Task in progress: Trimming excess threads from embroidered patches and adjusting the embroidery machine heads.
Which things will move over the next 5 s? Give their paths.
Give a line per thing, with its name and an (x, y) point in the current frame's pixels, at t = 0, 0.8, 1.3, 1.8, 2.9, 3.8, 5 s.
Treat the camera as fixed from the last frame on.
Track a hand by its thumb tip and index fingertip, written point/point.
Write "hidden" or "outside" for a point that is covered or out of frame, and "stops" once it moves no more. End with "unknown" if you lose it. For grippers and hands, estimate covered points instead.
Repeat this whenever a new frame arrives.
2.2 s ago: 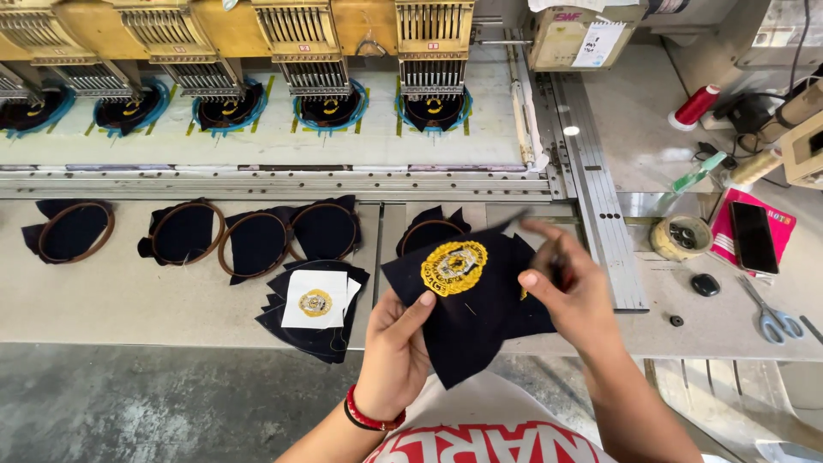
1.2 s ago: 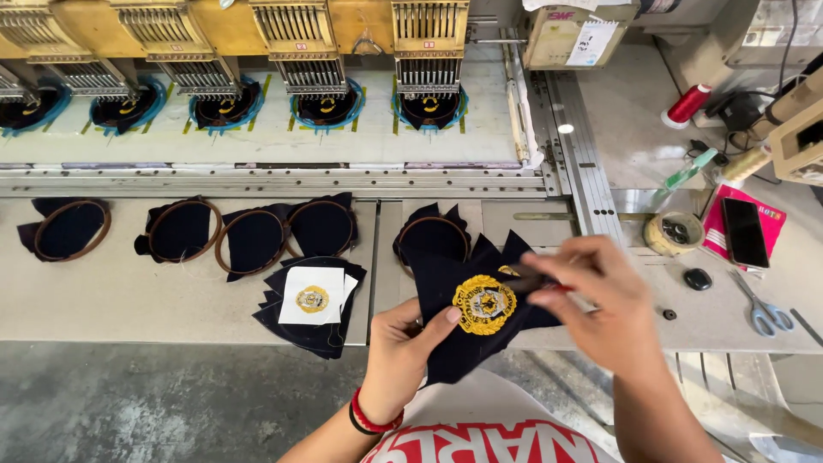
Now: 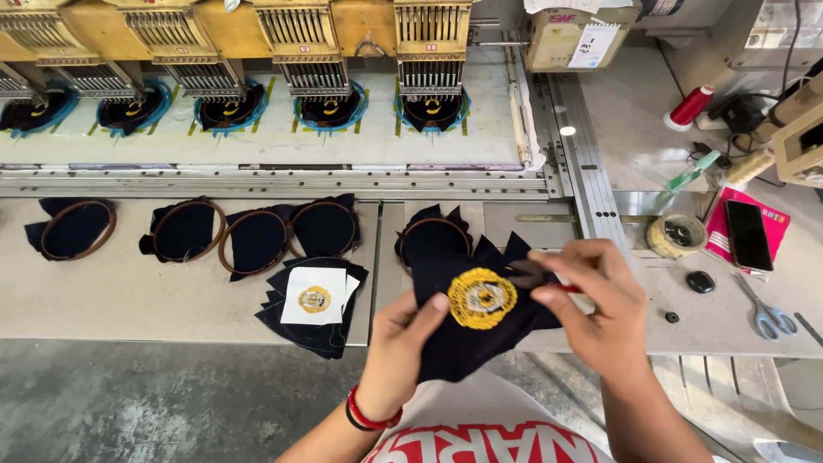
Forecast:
navy fabric patch with gold emblem: (472, 311) (467, 323) (462, 325) (461, 326) (467, 335) (515, 343) (549, 325)
red and blue thread snips: (543, 279) (539, 288) (515, 295) (513, 298) (526, 317) (561, 308) (611, 280)
left hand: (443, 301)/(459, 283) (431, 301)/(445, 297) (436, 313)/(450, 309) (435, 312)/(447, 311) (443, 328)/(447, 345) (488, 322)/(497, 320) (508, 310)/(519, 314)
right hand: (536, 293)/(545, 255) (536, 297)/(540, 264) (513, 299)/(510, 283) (508, 296)/(507, 284) (524, 319)/(526, 301) (549, 319)/(537, 304) (598, 299)/(588, 266)

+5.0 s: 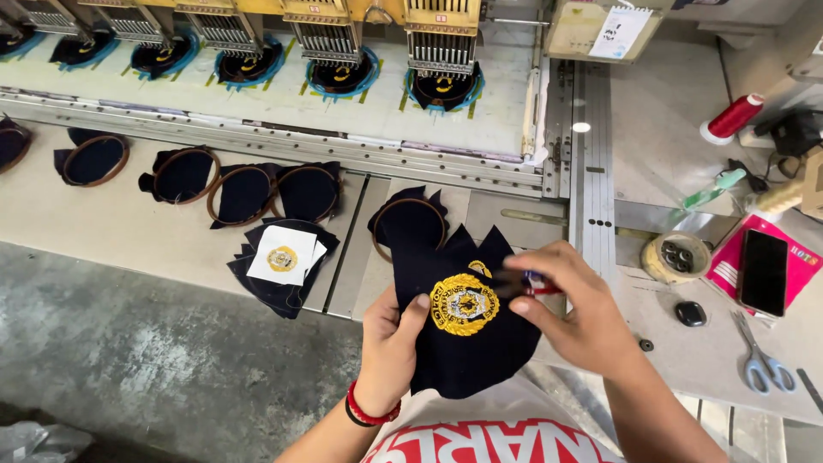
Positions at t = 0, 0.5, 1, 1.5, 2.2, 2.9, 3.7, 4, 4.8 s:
navy fabric patch with gold emblem: (463, 319) (463, 321) (461, 322) (465, 330) (471, 332) (457, 257) (503, 284) (506, 293) (483, 286)
red and blue thread snips: (530, 283) (504, 293) (516, 279) (509, 290) (510, 299) (580, 222) hidden hidden (522, 261)
left hand: (423, 296)/(435, 303) (424, 303)/(434, 316) (423, 303)/(433, 310) (424, 309)/(432, 318) (431, 312)/(438, 324) (419, 263)/(430, 255) (455, 269)/(483, 257) (455, 275)/(484, 266) (453, 285)/(442, 282)
right hand: (514, 301)/(508, 264) (500, 306)/(497, 271) (507, 292)/(511, 259) (504, 302)/(501, 268) (510, 306)/(501, 280) (559, 202)/(534, 211) (532, 237)/(531, 249) (547, 240)/(549, 258) (498, 285)/(512, 271)

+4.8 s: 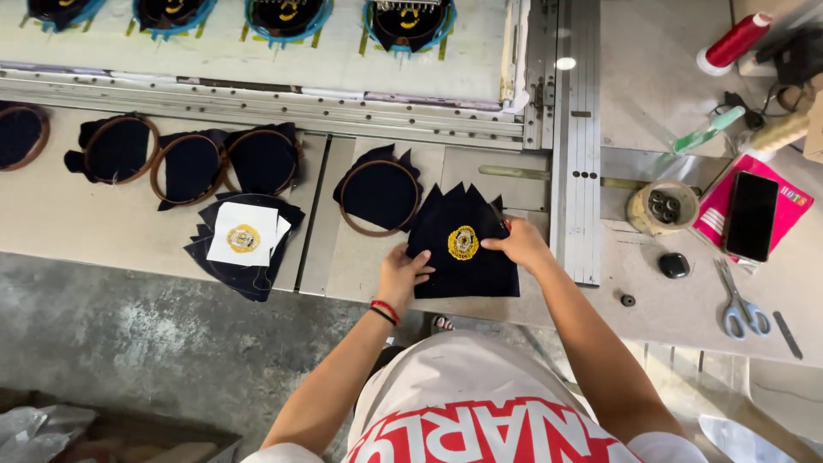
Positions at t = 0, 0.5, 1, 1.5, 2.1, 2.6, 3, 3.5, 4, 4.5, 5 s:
red and blue thread snips: (503, 220) (493, 215) (513, 229) (525, 233) (222, 293) (42, 255) outside (1, 82) outside outside outside
left hand: (431, 251)/(420, 247) (430, 265)/(406, 249) (440, 247)/(428, 248) (412, 283)/(399, 271) (218, 373)/(218, 369) (115, 368)/(113, 361) outside/(20, 345) outside outside outside outside
right hand: (478, 248)/(492, 230) (473, 241)/(492, 215) (490, 248)/(503, 229) (509, 230)/(516, 227) (215, 300)/(239, 296) (39, 262)/(61, 262) outside (8, 88)/(8, 61) (13, 94)/outside outside outside

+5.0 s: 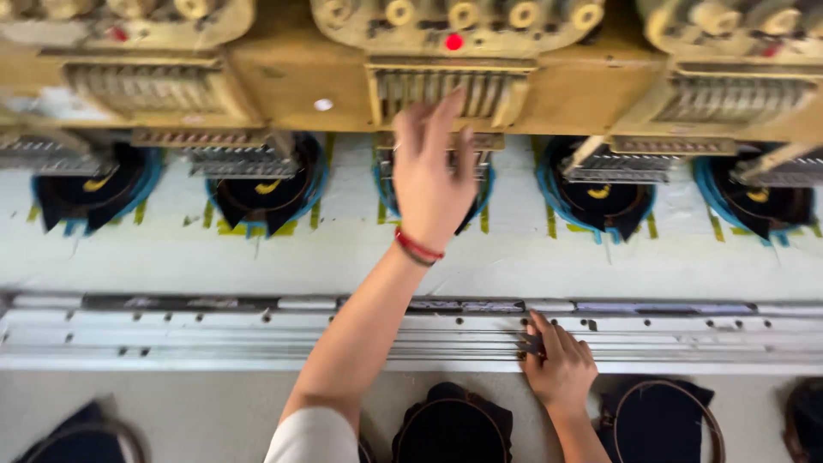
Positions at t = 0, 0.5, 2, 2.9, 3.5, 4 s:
red and blue thread snips: (532, 345) (544, 339) (478, 329) stops
left hand: (463, 130)/(461, 95) (482, 131)/(502, 135) (449, 206)/(456, 211) (454, 158)/(460, 166) (447, 189)/(454, 192) (450, 181)/(455, 186)
right hand: (534, 330)/(532, 314) (538, 331)/(540, 311) (459, 197)/(460, 193) (466, 161)/(456, 151) (465, 171)/(464, 172) (462, 171)/(459, 174)

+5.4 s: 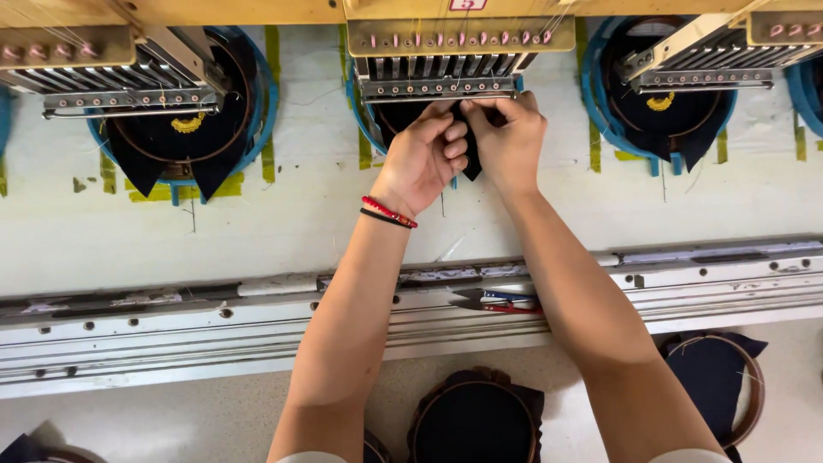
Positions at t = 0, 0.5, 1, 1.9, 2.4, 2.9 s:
left hand: (451, 117)/(464, 100) (451, 115)/(457, 105) (453, 115)/(451, 110) (444, 107)/(449, 103) (446, 106)/(452, 99) (446, 105)/(454, 97)

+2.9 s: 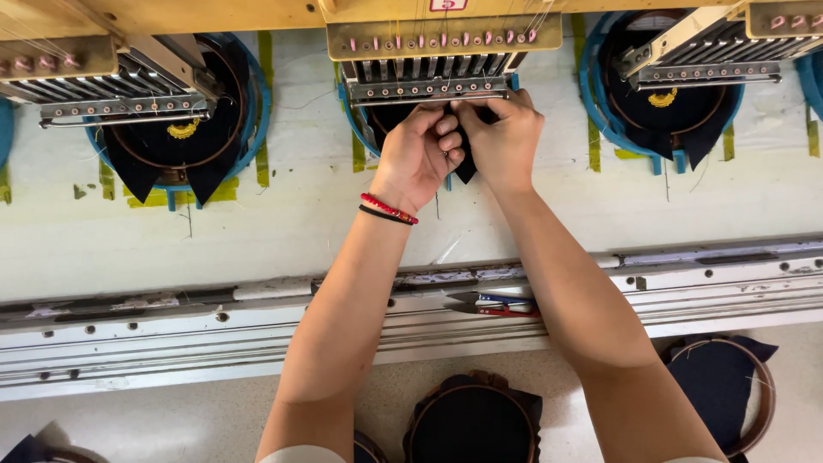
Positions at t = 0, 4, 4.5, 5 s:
left hand: (441, 109)/(449, 101) outside (94, 313)/(26, 293) (192, 109)/(188, 115)
right hand: (463, 104)/(459, 98) (475, 115)/(469, 111) (478, 115)/(470, 110) (482, 114)/(474, 110)

